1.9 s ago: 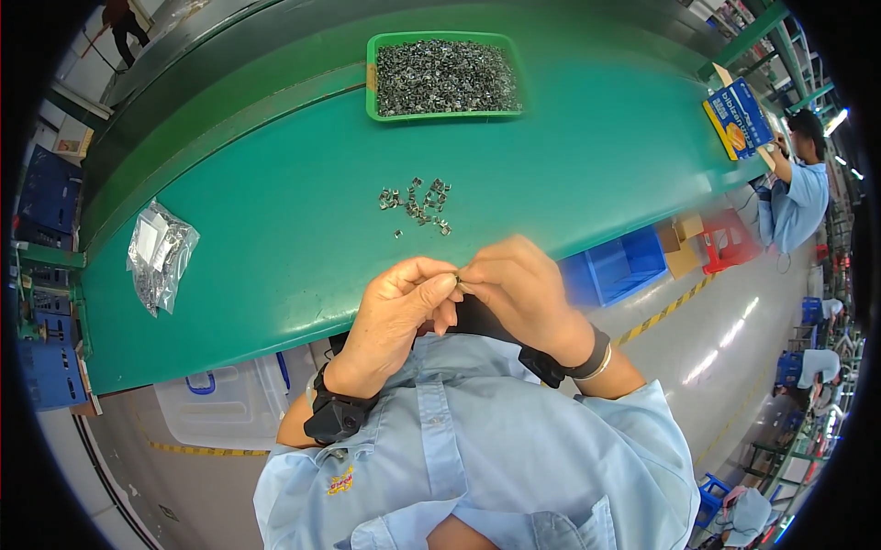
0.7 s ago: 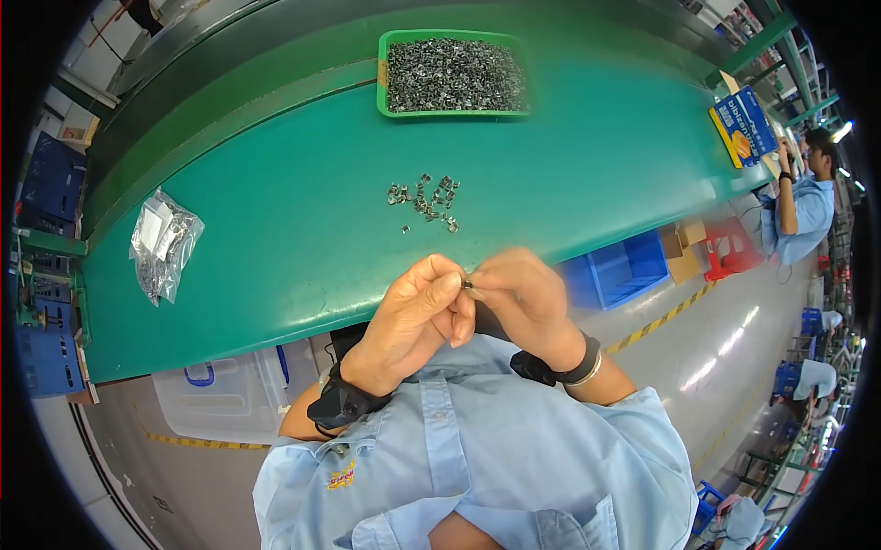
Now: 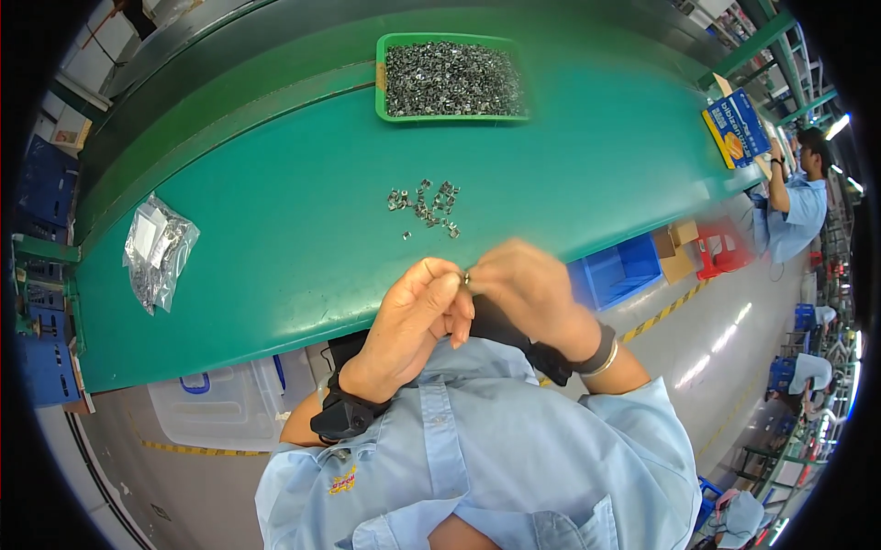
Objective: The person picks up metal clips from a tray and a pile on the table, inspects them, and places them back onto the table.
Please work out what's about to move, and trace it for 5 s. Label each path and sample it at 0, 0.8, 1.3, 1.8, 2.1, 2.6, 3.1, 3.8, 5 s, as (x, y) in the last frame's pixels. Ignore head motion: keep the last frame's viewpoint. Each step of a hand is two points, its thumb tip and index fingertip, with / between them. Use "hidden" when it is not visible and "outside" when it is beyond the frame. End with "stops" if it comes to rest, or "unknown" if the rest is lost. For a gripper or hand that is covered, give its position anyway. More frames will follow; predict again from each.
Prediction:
small metal clip: hidden (457, 189) (464, 265) (460, 272) (461, 274) (464, 291) (464, 291) (458, 279) hidden
right hand: (479, 276)/(482, 268) (470, 193)/(470, 182) (479, 271)/(445, 239) (472, 279)/(470, 265) (470, 281)/(472, 269) (472, 296)/(474, 282) (474, 295)/(477, 284) (464, 286)/(470, 276) (482, 198)/(478, 187)

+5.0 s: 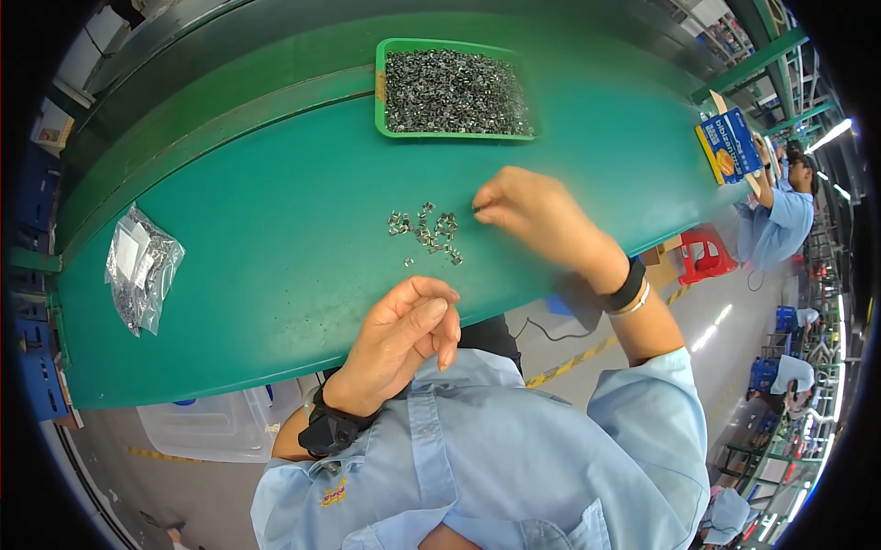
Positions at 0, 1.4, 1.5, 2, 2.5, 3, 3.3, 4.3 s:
small metal clip: (476, 209) (478, 307) (480, 308) (484, 310) (480, 319) (480, 308) stops
left hand: (437, 301)/(455, 298) (463, 301)/(471, 308) (463, 302)/(471, 308) (462, 305)/(475, 305) (464, 316)/(469, 319) stops
right hand: (485, 223)/(481, 211) (483, 316)/(487, 303) (484, 315)/(489, 303) (487, 315)/(494, 306) (481, 322)/(489, 315) (479, 315)/(487, 307) stops

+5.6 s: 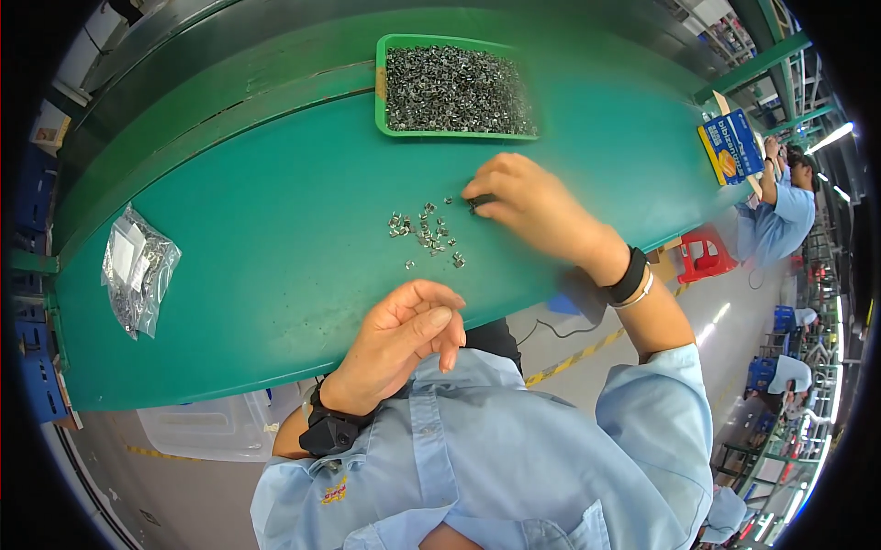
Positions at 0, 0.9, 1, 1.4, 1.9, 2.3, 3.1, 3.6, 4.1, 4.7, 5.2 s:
small metal clip: hidden hidden hidden hidden (493, 194) (494, 192) (470, 297) (457, 308) (456, 307) (457, 310) (470, 330)
left hand: (441, 309)/(455, 306) (441, 316)/(458, 312) (441, 315)/(457, 311) (440, 311)/(457, 306) (443, 307)/(459, 303) (437, 307)/(456, 302) (460, 297)/(470, 294) (441, 308)/(459, 305) (438, 306)/(455, 303) (442, 307)/(456, 308) (457, 327)/(464, 332)
right hand: (484, 216)/(472, 198) (500, 183)/(489, 168) (493, 190)/(483, 177) (491, 193)/(488, 184) (505, 199)/(502, 187) (509, 199)/(505, 185) (476, 310)/(476, 292) (470, 312)/(472, 297) (468, 314)/(469, 299) (468, 315)/(474, 303) (473, 335)/(482, 325)

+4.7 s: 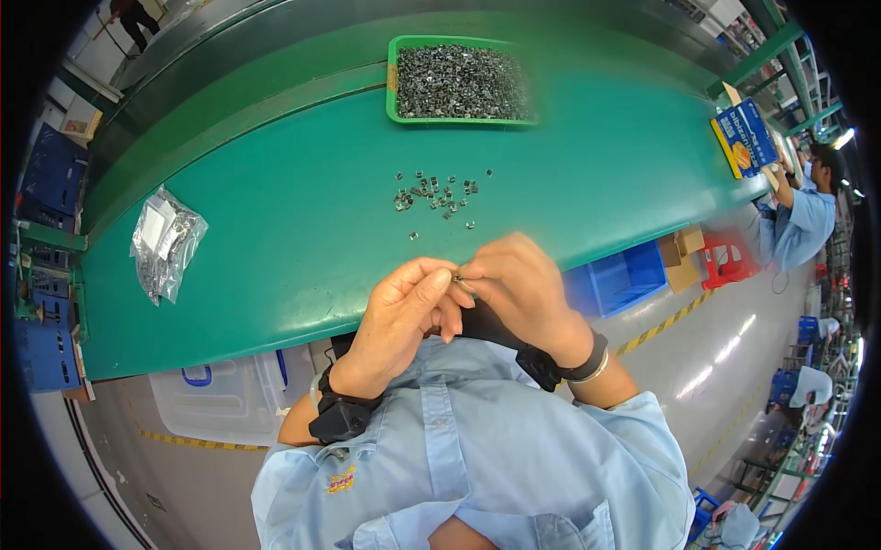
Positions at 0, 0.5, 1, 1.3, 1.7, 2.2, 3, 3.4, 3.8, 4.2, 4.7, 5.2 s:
small metal clip: (456, 276) (468, 296) (474, 289) (472, 291) (472, 249) hidden hidden hidden hidden hidden hidden hidden
small metal clip: (489, 172) (489, 172) (489, 172) (489, 172) (489, 172) (489, 172) (478, 251) (476, 267) (472, 277) (462, 289) (462, 290) (457, 296)
left hand: (440, 273)/(455, 276) (453, 291)/(461, 298) (455, 275)/(465, 288) (454, 277)/(461, 288) (443, 257)/(460, 259) (426, 263)/(442, 259) (469, 257)/(476, 259) (471, 274)/(473, 276) (464, 279)/(473, 281) (450, 285)/(460, 297) (448, 284)/(457, 299) (438, 286)/(449, 298)
right hand: (467, 283)/(471, 269) (472, 304)/(478, 290) (478, 295)/(485, 284) (476, 296)/(480, 286) (480, 251)/(485, 243) (497, 159)/(495, 149) (495, 258)/(494, 247) (493, 272)/(491, 260) (481, 284)/(482, 270) (471, 300)/(472, 284) (472, 298)/(471, 283) (467, 303)/(469, 291)

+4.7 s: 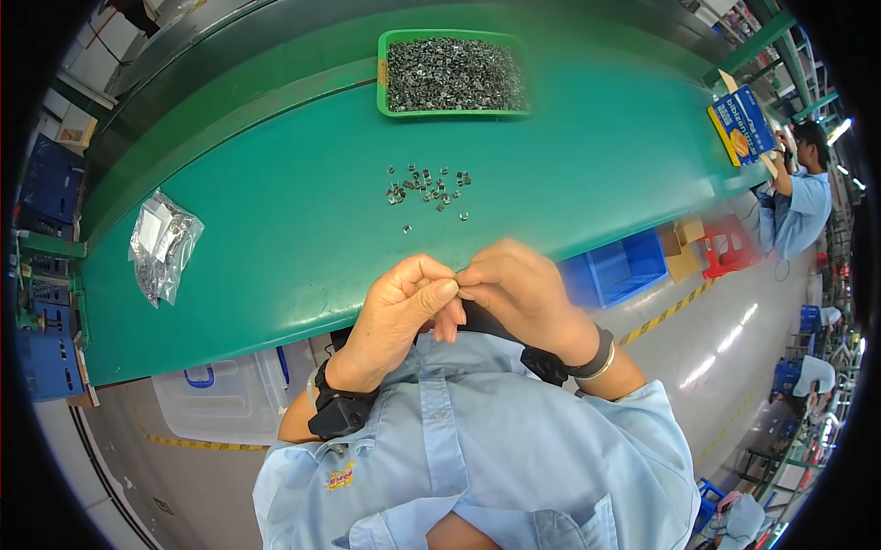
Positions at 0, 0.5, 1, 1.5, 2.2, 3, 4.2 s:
small metal clip: hidden hidden hidden (463, 178) (462, 181) (457, 249) (452, 265)
left hand: (442, 276)/(452, 291) (432, 279)/(443, 291) (418, 254)/(437, 252) (423, 270)/(442, 267) (425, 273)/(443, 273) (440, 246)/(458, 245) (438, 262)/(447, 265)
right hand: (467, 290)/(465, 275) (462, 295)/(463, 282) (476, 198)/(480, 187) (477, 164)/(477, 157) (477, 181)/(476, 171) (468, 257)/(469, 239) (461, 273)/(463, 258)

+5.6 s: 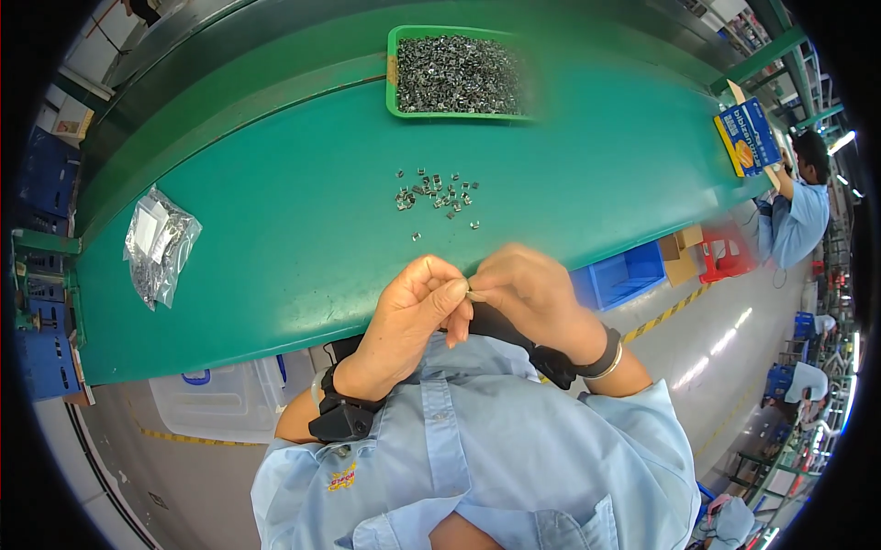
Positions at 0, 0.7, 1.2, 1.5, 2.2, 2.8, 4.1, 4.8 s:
small metal clip: (475, 184) (477, 188) (471, 263) (465, 281) (463, 284) (470, 293) hidden hidden
small metal clip: hidden hidden (466, 185) (466, 185) (466, 185) (466, 185) (466, 185) (468, 265)
left hand: (454, 279)/(460, 282) (438, 270)/(458, 269) (450, 263)/(466, 263) (449, 276)/(464, 284) (450, 280)/(459, 285) (459, 285)/(464, 294) (425, 262)/(442, 260) (453, 269)/(468, 267)
right hand: (476, 290)/(481, 281) (493, 189)/(486, 177) (486, 272)/(489, 255) (475, 291)/(482, 278) (475, 294)/(477, 281) (480, 300)/(483, 289) (500, 133)/(505, 125) (479, 273)/(483, 258)

